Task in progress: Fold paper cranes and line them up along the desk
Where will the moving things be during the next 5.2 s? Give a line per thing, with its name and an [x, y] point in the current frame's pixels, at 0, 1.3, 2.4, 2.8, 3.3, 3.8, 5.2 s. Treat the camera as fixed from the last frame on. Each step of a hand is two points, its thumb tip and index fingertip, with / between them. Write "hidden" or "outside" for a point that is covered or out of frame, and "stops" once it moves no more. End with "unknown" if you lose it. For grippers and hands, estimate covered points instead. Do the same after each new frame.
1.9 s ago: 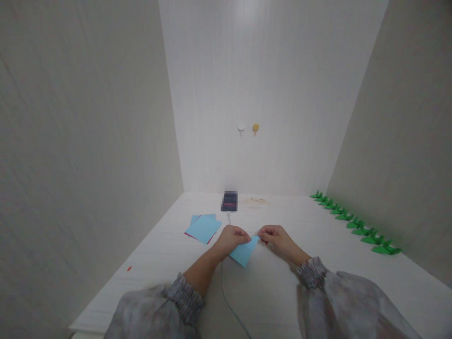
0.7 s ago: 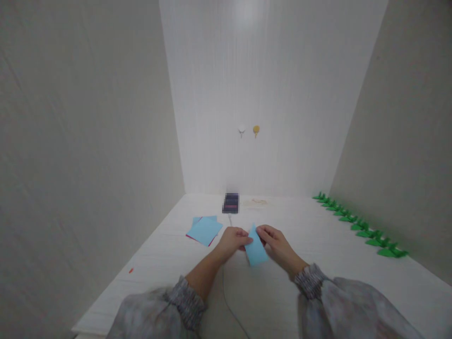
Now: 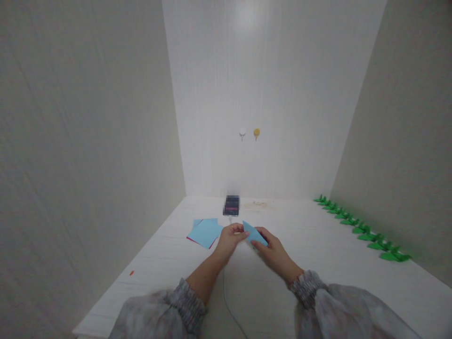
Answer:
light blue folded origami paper: [254, 234] [254, 246] [250, 247] [249, 248] [247, 245] [247, 245] [250, 250]
right hand: [253, 240]/[251, 233] [258, 239]/[258, 238] [259, 242]/[250, 237] [258, 245]/[248, 239] [258, 244]/[248, 241] [259, 243]/[248, 240] [255, 241]/[254, 246]

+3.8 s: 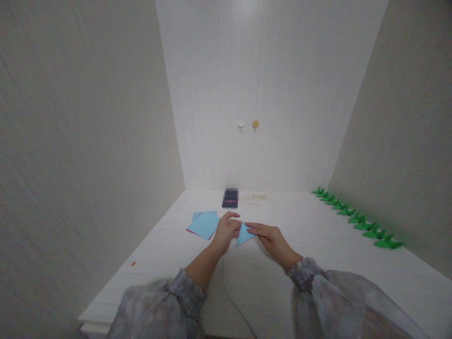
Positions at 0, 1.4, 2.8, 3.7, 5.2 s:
left hand: [244, 222]/[238, 217] [249, 227]/[243, 221] [249, 229]/[245, 222] [246, 230]/[241, 220] [243, 230]/[239, 221]
right hand: [256, 233]/[245, 230] [252, 231]/[252, 236] stops

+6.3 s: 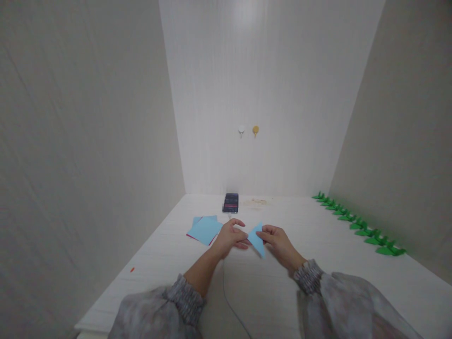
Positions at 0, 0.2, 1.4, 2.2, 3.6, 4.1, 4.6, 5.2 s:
left hand: [249, 235]/[243, 226] [249, 234]/[242, 225] [251, 233]/[245, 228] [254, 230]/[250, 231] [254, 231]/[255, 226] [257, 228]/[253, 230] stops
right hand: [257, 232]/[259, 237] [256, 233]/[254, 235] [256, 232]/[254, 239] [255, 234]/[251, 233] [259, 234]/[254, 223] [262, 233]/[255, 224] [261, 234]/[254, 229] [261, 236]/[255, 232]

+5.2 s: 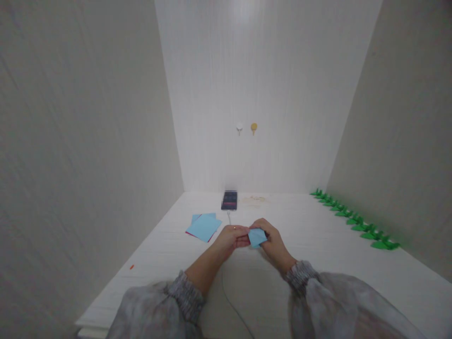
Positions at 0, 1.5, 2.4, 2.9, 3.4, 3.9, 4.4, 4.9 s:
light blue folded origami paper: [257, 236] [247, 228] [247, 231] [244, 235] [248, 228] [252, 243] [250, 245] [239, 234]
left hand: [250, 230]/[251, 231] [248, 228]/[246, 226] [249, 227]/[247, 228] [246, 223]/[246, 229] [246, 225]/[244, 228] [252, 236]/[248, 237] [249, 233]/[246, 237] [240, 224]/[236, 230]
right hand: [257, 236]/[251, 232] [254, 226]/[257, 223] [252, 228]/[250, 232] [251, 230]/[251, 236] [254, 228]/[256, 235] [251, 231]/[251, 236] [250, 233]/[250, 241] [258, 227]/[259, 236]

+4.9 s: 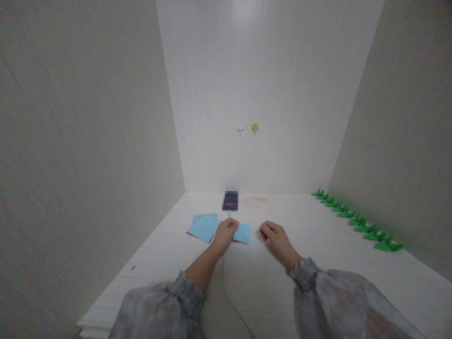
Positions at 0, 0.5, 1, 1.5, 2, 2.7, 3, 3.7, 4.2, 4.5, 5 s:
light blue folded origami paper: [242, 233] [253, 241] [254, 246] [258, 239] [257, 237] [257, 243] [257, 244] [252, 228] [251, 223] stops
left hand: [242, 223]/[239, 228] [254, 230]/[251, 233] [254, 234]/[252, 236] [252, 232]/[250, 235] [251, 228]/[251, 232] [255, 240]/[251, 230] [256, 240]/[253, 232] [253, 232]/[251, 225] [253, 233]/[248, 225] [251, 229]/[246, 228] [253, 231]/[247, 230]
right hand: [261, 226]/[262, 235] [253, 231]/[256, 238] [254, 232]/[255, 235] [259, 227]/[261, 231] [259, 227]/[261, 232] [255, 230]/[255, 232] [252, 232]/[256, 235] [254, 231]/[250, 229] [255, 231]/[253, 230] [254, 231]/[254, 231] [255, 232]/[256, 234]

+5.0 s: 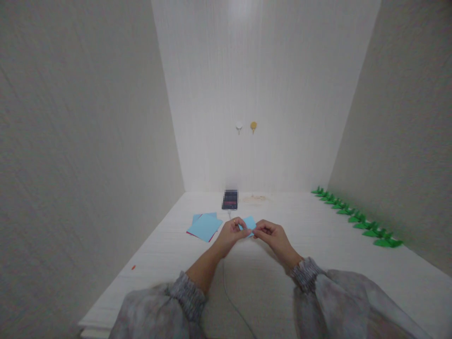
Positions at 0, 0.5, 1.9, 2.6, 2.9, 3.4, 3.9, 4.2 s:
light blue folded origami paper: [249, 225] [246, 226] [246, 229] [248, 233] [248, 234] [252, 235] [245, 230] [244, 229]
left hand: [252, 231]/[246, 229] [248, 224]/[241, 227] [248, 227]/[240, 229] [250, 231]/[242, 230] [251, 232]/[241, 225] [253, 232]/[244, 226] [247, 226]/[236, 221] [245, 226]/[237, 223]
right hand: [254, 231]/[255, 233] [252, 229]/[255, 232] [253, 235]/[257, 228] [251, 240]/[254, 229] [250, 241]/[252, 230] [251, 241]/[251, 230] [252, 238]/[252, 228] [253, 237]/[252, 226]

